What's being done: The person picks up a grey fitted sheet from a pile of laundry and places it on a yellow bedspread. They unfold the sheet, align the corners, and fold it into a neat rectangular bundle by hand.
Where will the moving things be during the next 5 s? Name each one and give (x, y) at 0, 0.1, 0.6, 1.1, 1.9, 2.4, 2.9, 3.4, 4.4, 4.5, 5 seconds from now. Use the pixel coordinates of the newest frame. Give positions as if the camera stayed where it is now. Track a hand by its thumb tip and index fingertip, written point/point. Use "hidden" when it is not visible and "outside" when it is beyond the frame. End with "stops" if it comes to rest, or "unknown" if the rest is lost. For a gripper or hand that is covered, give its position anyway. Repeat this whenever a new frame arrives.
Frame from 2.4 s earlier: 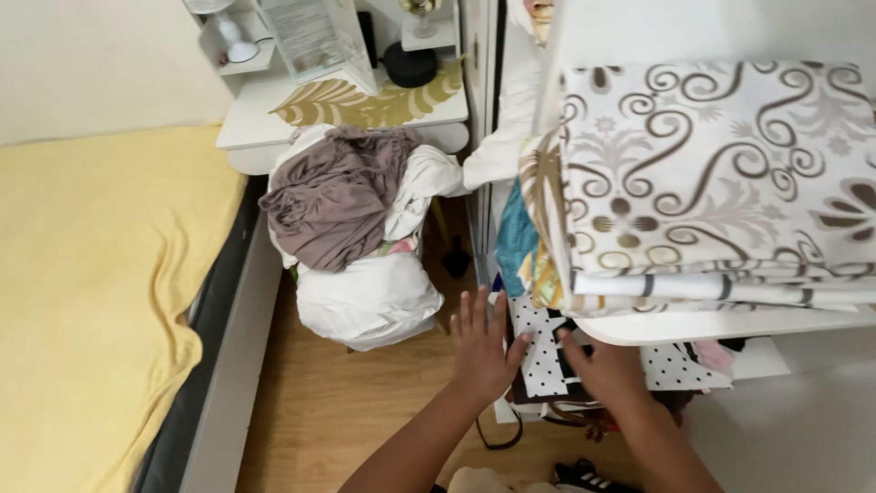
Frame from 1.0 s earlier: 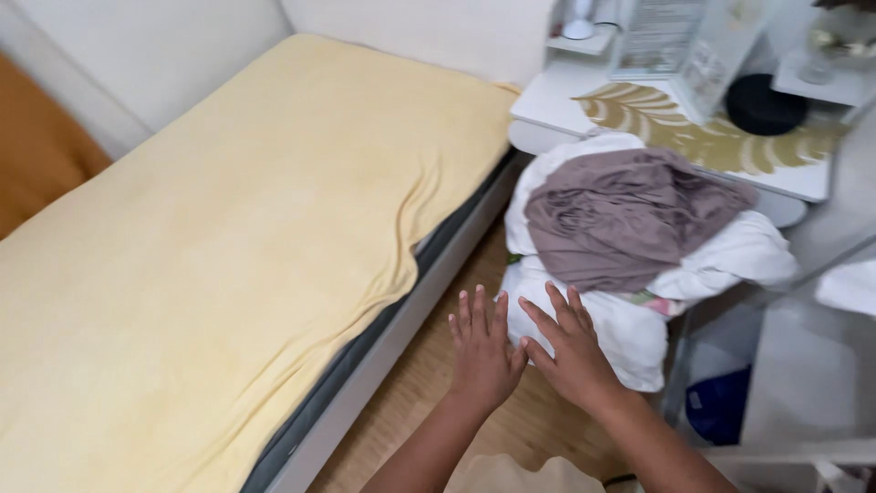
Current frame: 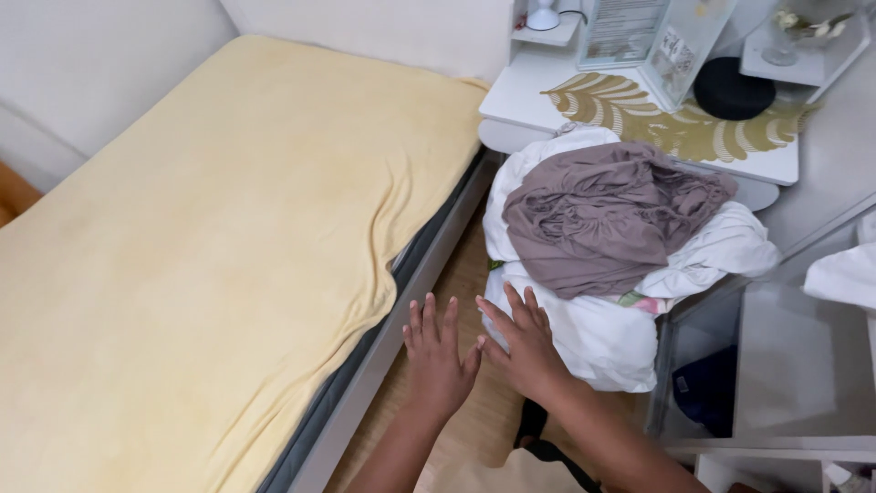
grey-mauve fitted sheet: (605, 215) (605, 215) (605, 215) (605, 215) (629, 234) (664, 215) (604, 209) (628, 198) (466, 231) (448, 234) (438, 265)
left hand: (481, 341)/(452, 298) (490, 340)/(464, 295) (544, 331)/(529, 284) (569, 314)/(563, 265) (576, 285)/(532, 239) (596, 285)/(595, 273) (484, 188)/(519, 156) (573, 315)/(572, 286) (408, 218)/(437, 188) (395, 225)/(421, 200) (386, 245)/(410, 224)
right hand: (483, 342)/(480, 300) (493, 340)/(492, 300) (554, 322)/(557, 282) (585, 310)/(592, 272) (604, 316)/(607, 301) (614, 299)/(601, 274) (595, 281)/(588, 257) (564, 253)/(566, 233) (533, 302)/(523, 270) (513, 277)/(503, 263) (453, 269)/(444, 262)

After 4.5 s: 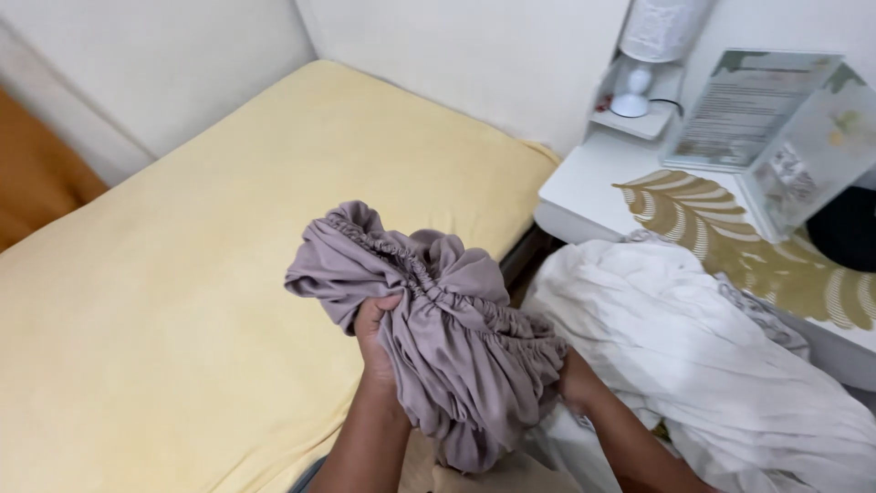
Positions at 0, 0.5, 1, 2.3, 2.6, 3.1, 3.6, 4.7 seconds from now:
grey-mauve fitted sheet: (441, 326) (431, 354) (357, 316) (213, 184) (234, 205) (305, 250) (288, 230) (281, 224)
left hand: (390, 299)/(429, 271) (381, 312)/(414, 293) (286, 331)/(310, 320) (145, 262)/(163, 232) (172, 302)/(184, 310) (283, 340)/(283, 336) (314, 315)/(314, 312) (271, 264)/(268, 262)
right hand: (533, 356)/(527, 334) (469, 331)/(461, 319) (344, 332)/(341, 325) (348, 158)/(334, 142) (371, 231)/(355, 207) (388, 299)/(372, 287) (389, 237)/(374, 222) (387, 236)/(373, 223)

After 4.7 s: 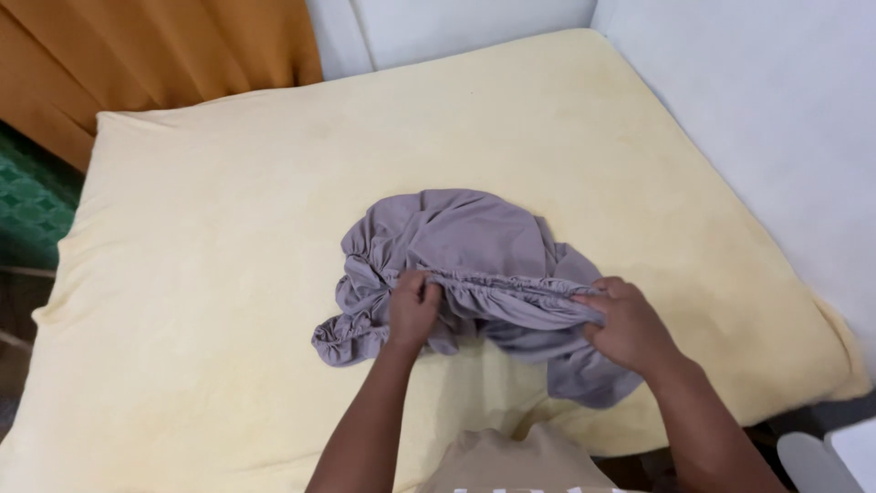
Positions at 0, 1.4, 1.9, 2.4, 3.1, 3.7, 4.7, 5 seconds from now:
grey-mauve fitted sheet: (472, 274) (460, 286) (450, 325) (440, 201) (481, 157) (448, 205) (450, 228) (454, 228)
left hand: (435, 285)/(431, 277) (317, 318)/(315, 293) (409, 391)/(408, 385) (313, 128)/(308, 131) (391, 261)/(394, 253) (417, 316)/(404, 292) (536, 331)/(530, 293) (497, 311)/(492, 303)
right hand: (590, 326)/(577, 297) (637, 262)/(633, 246) (560, 388)/(559, 354) (541, 133)/(571, 109) (623, 253)/(620, 248) (637, 241)/(627, 225) (658, 277)/(649, 262) (676, 268)/(672, 256)

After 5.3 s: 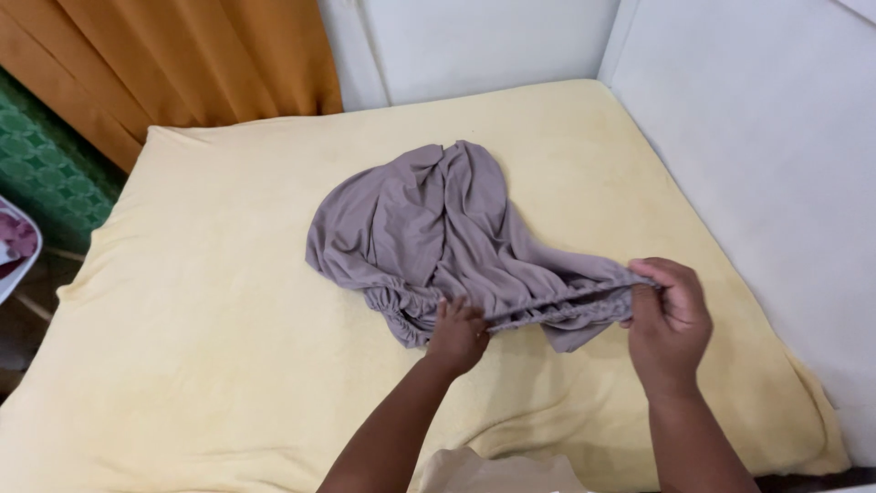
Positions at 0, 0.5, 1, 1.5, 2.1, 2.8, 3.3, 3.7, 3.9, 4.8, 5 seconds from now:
grey-mauve fitted sheet: (445, 244) (430, 248) (445, 255) (480, 276) (488, 284) (493, 285) (417, 292) (455, 306) (441, 301) (427, 317) (427, 321)
left hand: (486, 335)/(485, 327) (519, 338)/(519, 330) (504, 328)/(503, 317) (480, 321)/(477, 300) (486, 345)/(482, 338) (330, 182)/(332, 184) (373, 404)/(376, 398) (420, 416)/(416, 416) (459, 397)/(455, 393) (455, 404)/(449, 395) (461, 405)/(457, 394)
right hand: (639, 281)/(635, 271) (577, 314)/(556, 309) (524, 329)/(515, 307) (596, 307)/(589, 286) (628, 327)/(626, 307) (635, 307)/(617, 279) (588, 369)/(574, 353) (575, 389)/(572, 364) (487, 394)/(476, 332) (471, 417)/(477, 385) (475, 398)/(476, 382)

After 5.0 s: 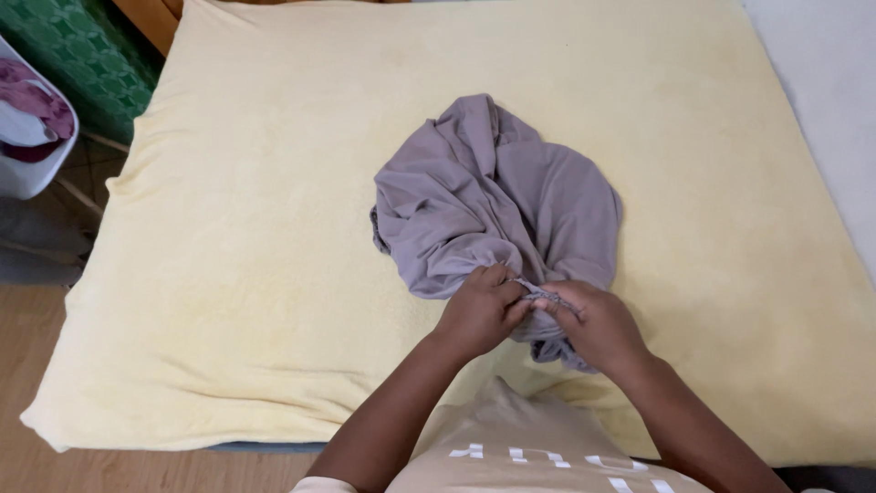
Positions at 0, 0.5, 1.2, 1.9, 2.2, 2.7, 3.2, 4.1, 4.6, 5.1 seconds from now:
grey-mauve fitted sheet: (498, 216) (497, 221) (508, 224) (506, 227) (508, 229) (508, 221) (513, 220) (517, 228) stops
left hand: (523, 308)/(519, 297) (510, 287)/(513, 275) (524, 306)/(533, 285) (523, 316)/(518, 308) (513, 318)/(518, 301) (534, 327)/(543, 315) (534, 304)/(545, 276) (487, 270)/(497, 254) (482, 245)/(480, 229) (498, 272)/(508, 293)
right hand: (541, 305)/(542, 289) (556, 305)/(559, 259) (584, 301)/(573, 270) (582, 326)/(557, 301) (583, 325)/(581, 309) (539, 344)/(539, 291) (561, 310)/(571, 287) (599, 307)/(594, 282) (598, 301)/(593, 273) (582, 306)/(575, 281)

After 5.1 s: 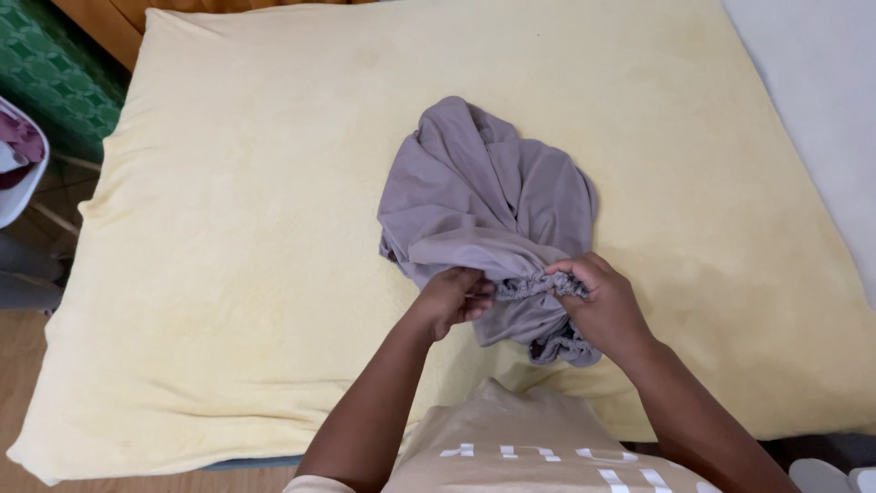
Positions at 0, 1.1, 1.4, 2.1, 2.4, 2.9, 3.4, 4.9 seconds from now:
grey-mauve fitted sheet: (493, 219) (489, 221) (492, 221) (501, 213) (501, 218) (511, 227) (512, 229) (469, 249)
left hand: (477, 267)/(489, 287) (483, 275)/(479, 267) (500, 299)/(506, 287) (526, 278)/(522, 270) (537, 315)/(547, 291) (462, 256)/(466, 246) (489, 295)/(493, 269) (497, 328)/(498, 324)
right hand: (560, 295)/(550, 271) (571, 286)/(573, 266) (570, 287)/(570, 269) (579, 272)/(591, 235) (537, 341)/(531, 263) (578, 295)/(585, 271) (587, 307)/(588, 278) (530, 335)/(514, 292)

